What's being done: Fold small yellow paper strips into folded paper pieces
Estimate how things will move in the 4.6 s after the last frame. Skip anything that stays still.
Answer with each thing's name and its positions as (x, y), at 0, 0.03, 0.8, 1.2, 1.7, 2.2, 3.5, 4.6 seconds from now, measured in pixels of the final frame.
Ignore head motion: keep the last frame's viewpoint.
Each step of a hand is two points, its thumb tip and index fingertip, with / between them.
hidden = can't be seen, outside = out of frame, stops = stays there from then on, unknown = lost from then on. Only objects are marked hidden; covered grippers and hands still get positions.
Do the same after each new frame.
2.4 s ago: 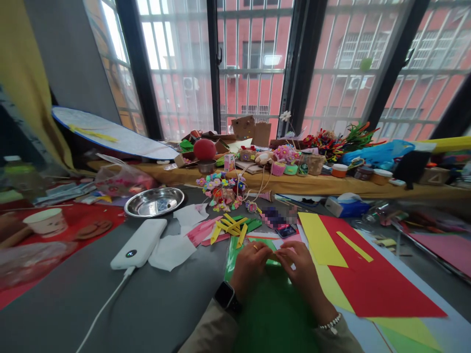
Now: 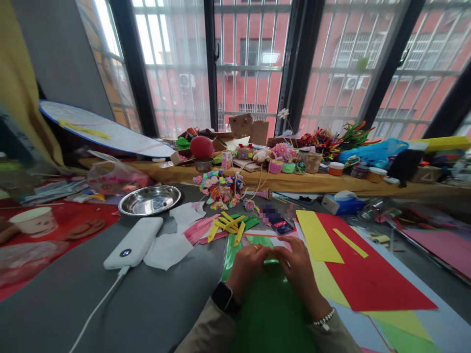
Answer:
left hand: (269, 254)/(271, 252) (268, 254)/(271, 252) (263, 246)/(266, 246) (272, 255)/(271, 240) (272, 257)/(272, 236) (261, 242)/(265, 243) (261, 245)/(263, 238) (267, 254)/(270, 253)
right hand: (278, 252)/(272, 250) (279, 251)/(274, 249) (287, 243)/(288, 238) (283, 246)/(283, 251) (280, 249)/(279, 252) (281, 249)/(280, 249) (281, 250)/(277, 248) (275, 253)/(272, 252)

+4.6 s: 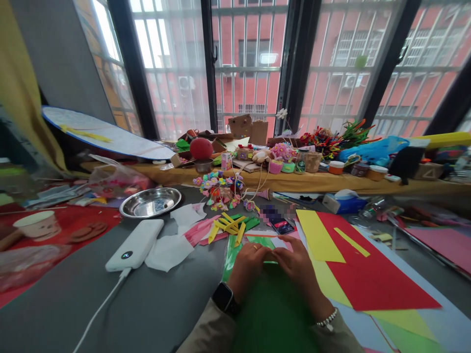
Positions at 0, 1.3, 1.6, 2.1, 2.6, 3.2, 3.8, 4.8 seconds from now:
yellow paper piece: (271, 255) (271, 252) (273, 251) (274, 248) (272, 251) (271, 248) (271, 253) (278, 245)
left hand: (268, 254)/(271, 253) (266, 251)/(270, 251) (263, 248)/(266, 247) (258, 244)/(261, 241) (264, 248)/(264, 249) (259, 246)/(263, 243) (269, 252)/(272, 246) (263, 240)/(263, 236)
right hand: (276, 254)/(273, 252) (279, 252)/(276, 246) (283, 248)/(280, 247) (286, 246)/(283, 244) (280, 251)/(278, 250) (282, 249)/(280, 248) (279, 252)/(276, 250) (290, 244)/(286, 247)

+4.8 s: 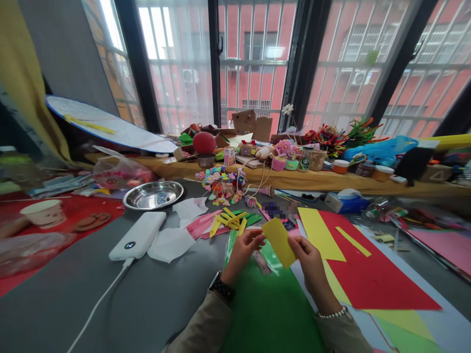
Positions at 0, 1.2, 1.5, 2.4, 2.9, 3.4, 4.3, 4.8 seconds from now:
yellow paper piece: (279, 241) (270, 241) (268, 240) (268, 241) (275, 249) (280, 248) stops
left hand: (264, 236)/(264, 232) (273, 250)/(271, 233) (273, 252)/(271, 234) (271, 246)/(272, 234) (271, 242)/(273, 243) (275, 244)/(276, 238) (276, 249)/(280, 248) (277, 249)/(280, 249)
right hand: (291, 240)/(286, 244) (273, 256)/(271, 237) (274, 257)/(269, 238) (279, 251)/(269, 242) (283, 246)/(279, 243) (287, 245)/(281, 240) (287, 246)/(281, 244) (285, 248)/(281, 245)

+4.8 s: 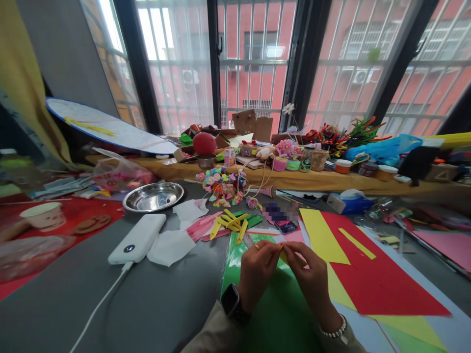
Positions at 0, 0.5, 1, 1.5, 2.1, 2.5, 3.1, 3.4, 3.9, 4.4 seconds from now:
yellow paper piece: (283, 255) (284, 257) (284, 257) (284, 257) (284, 257) (285, 257) (284, 271) stops

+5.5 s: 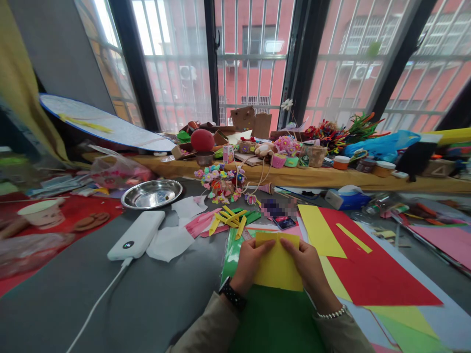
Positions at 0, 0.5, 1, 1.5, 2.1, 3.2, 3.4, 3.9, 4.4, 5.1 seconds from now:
yellow paper piece: (278, 262) (277, 258) (276, 255) (276, 253) (275, 252) (275, 251) (274, 247) (273, 246) (273, 245) (274, 242)

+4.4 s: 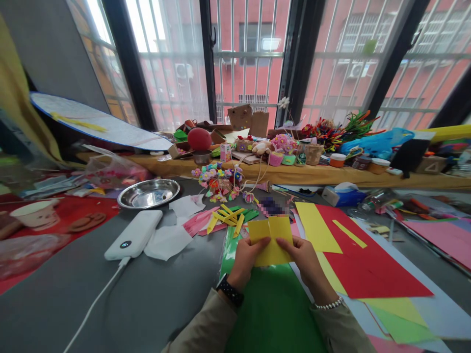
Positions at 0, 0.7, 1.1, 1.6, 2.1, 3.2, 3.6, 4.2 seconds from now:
yellow paper piece: (271, 242) (272, 239) (273, 236) (272, 233) (273, 230) (287, 224) (295, 220) (275, 229)
small yellow paper piece: hidden hidden hidden hidden hidden (258, 226) (254, 222) (270, 261)
right hand: (278, 239)/(275, 240) (278, 240)/(276, 243) (279, 239)/(277, 241) (279, 239)/(275, 241) (280, 239)/(276, 240) (284, 236)/(285, 239) (288, 234)/(288, 235) (278, 242)/(275, 246)

